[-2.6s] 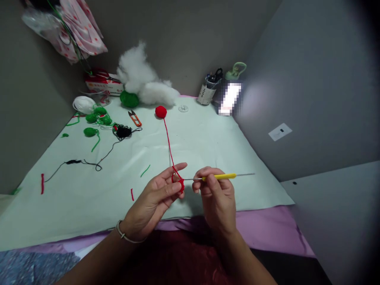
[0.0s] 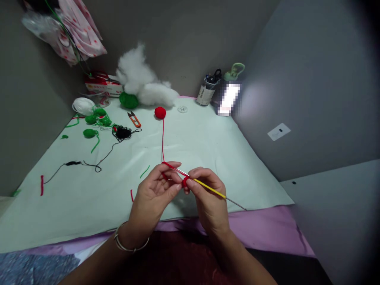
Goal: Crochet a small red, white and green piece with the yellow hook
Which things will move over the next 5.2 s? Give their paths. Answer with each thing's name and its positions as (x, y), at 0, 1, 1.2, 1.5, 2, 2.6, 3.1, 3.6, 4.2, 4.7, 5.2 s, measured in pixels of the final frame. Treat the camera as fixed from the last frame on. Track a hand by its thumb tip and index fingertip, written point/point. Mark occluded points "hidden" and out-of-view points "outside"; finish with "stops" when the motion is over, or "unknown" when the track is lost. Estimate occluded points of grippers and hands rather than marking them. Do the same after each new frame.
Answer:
yellow-handled crochet hook: (210, 188) (218, 186) (217, 210) (201, 212) (221, 182) (224, 199) (226, 189) (217, 187) (229, 187) (222, 199) (255, 226)
left hand: (183, 181)/(179, 164) (184, 179)/(178, 157) (183, 179)/(180, 160) (182, 180)/(178, 161) (180, 178)/(181, 165) (182, 178)/(183, 165) (182, 178)/(181, 165) (186, 182)/(186, 171) (183, 179)/(185, 172) (185, 181)/(189, 170) unknown
right hand: (185, 180)/(190, 179) (195, 180)/(191, 177) (192, 189)/(186, 182) (186, 189)/(178, 178) (200, 179)/(192, 180) (199, 189)/(190, 183) (203, 182)/(195, 183) (195, 183)/(187, 183) (207, 180)/(200, 182) (198, 187)/(190, 181) (234, 267)/(203, 266)

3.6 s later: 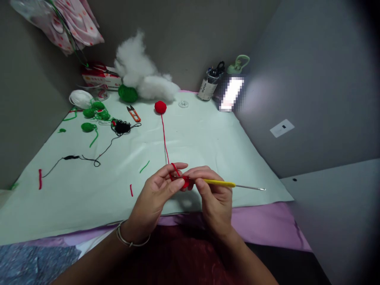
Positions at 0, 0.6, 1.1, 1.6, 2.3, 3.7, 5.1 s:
yellow-handled crochet hook: (218, 183) (231, 183) (224, 195) (259, 224) (227, 195) (228, 192) (213, 216)
right hand: (196, 179)/(188, 178) (209, 176)/(201, 178) (198, 183)/(191, 177) (237, 265)/(203, 262) (197, 184)/(190, 181) (199, 185)/(189, 181) (194, 189)/(186, 179)

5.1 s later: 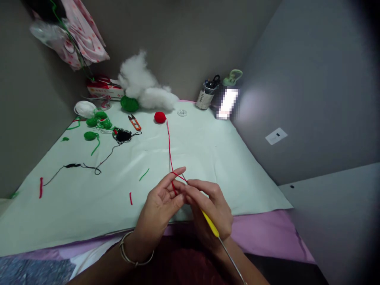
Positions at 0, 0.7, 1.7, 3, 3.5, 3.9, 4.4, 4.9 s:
yellow-handled crochet hook: (210, 223) (225, 229) (223, 197) (211, 212) (230, 190) (236, 203) (201, 226) (206, 216)
left hand: (190, 190)/(186, 168) (184, 187)/(183, 174) (190, 193)/(190, 175) (187, 187)/(182, 165) (186, 186)/(188, 171) (187, 186)/(190, 173) (188, 185)/(189, 174) (189, 188)/(184, 166)
right hand: (192, 197)/(184, 187) (196, 208)/(184, 203) (201, 191)/(191, 189) (192, 192)/(185, 186) (208, 188)/(197, 188) (206, 193)/(195, 189) (189, 199)/(181, 191) (190, 194)/(182, 187)

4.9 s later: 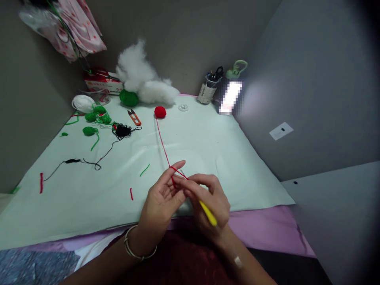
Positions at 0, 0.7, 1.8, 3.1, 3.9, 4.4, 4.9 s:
yellow-handled crochet hook: (208, 212) (217, 177) (223, 181) (226, 190) (224, 196) stops
left hand: (190, 184)/(185, 162) (189, 186)/(188, 168) (182, 176)/(181, 165) (181, 180)/(181, 169) (178, 182)/(180, 171) (175, 183)/(179, 172) (177, 185)/(183, 174)
right hand: (191, 190)/(183, 183) (200, 174)/(193, 175) (203, 175)/(197, 176) (202, 182)/(194, 183) (198, 187)/(187, 189) (202, 187)/(193, 188) (199, 188)/(190, 189)

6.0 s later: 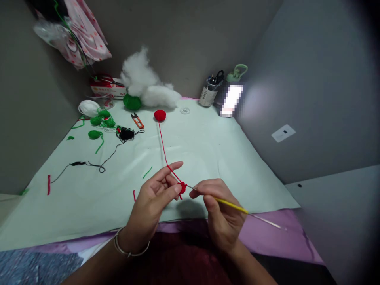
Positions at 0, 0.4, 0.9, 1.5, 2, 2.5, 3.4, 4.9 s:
yellow-handled crochet hook: (230, 205) (228, 188) (225, 184) (224, 184) (216, 182) (145, 140) (158, 154) (184, 155)
small red crochet piece: (182, 188) (185, 188) (185, 192) (181, 192) (185, 189) (119, 151) (131, 160) (167, 155)
left hand: (185, 182)/(183, 163) (185, 187)/(187, 166) (189, 191)/(189, 166) (188, 190)/(191, 168) (189, 189)/(189, 183) (121, 145)/(115, 149) (132, 153)/(130, 154) (170, 150)/(167, 152)
right hand: (203, 194)/(195, 189) (209, 185)/(201, 186) (207, 182)/(199, 184) (208, 182)/(200, 185) (201, 179)/(195, 183) (141, 199)/(140, 194) (152, 179)/(150, 178) (177, 151)/(181, 154)

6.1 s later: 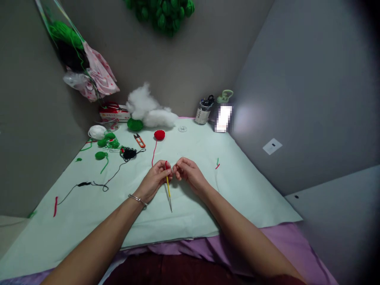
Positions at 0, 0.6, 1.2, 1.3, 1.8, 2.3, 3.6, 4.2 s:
yellow-handled crochet hook: (168, 187) (156, 191) (155, 194) stops
right hand: (177, 162)/(179, 168) (172, 171)/(170, 174) (171, 171)/(169, 174) (171, 171)/(169, 173) (172, 167)/(172, 170) (171, 167)/(173, 170) (172, 170)/(168, 171) (171, 170)/(167, 169)

